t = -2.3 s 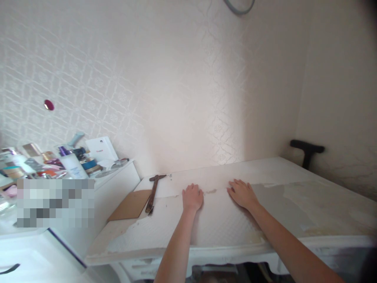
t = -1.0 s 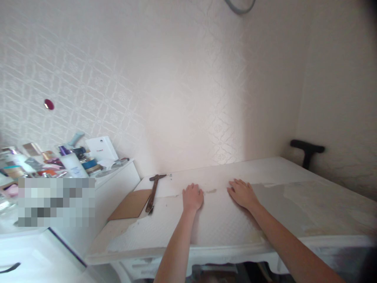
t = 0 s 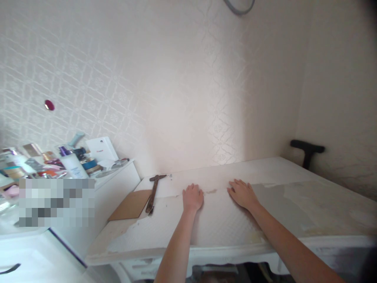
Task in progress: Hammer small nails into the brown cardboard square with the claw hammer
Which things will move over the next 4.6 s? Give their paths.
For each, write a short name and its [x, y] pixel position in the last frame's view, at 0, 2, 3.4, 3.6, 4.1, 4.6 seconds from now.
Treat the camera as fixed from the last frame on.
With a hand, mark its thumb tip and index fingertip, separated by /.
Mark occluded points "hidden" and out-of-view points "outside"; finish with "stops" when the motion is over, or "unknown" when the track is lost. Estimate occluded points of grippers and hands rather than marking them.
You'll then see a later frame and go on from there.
right hand: [230, 189]/[230, 184] [235, 183]/[224, 173] [234, 188]/[233, 183] stops

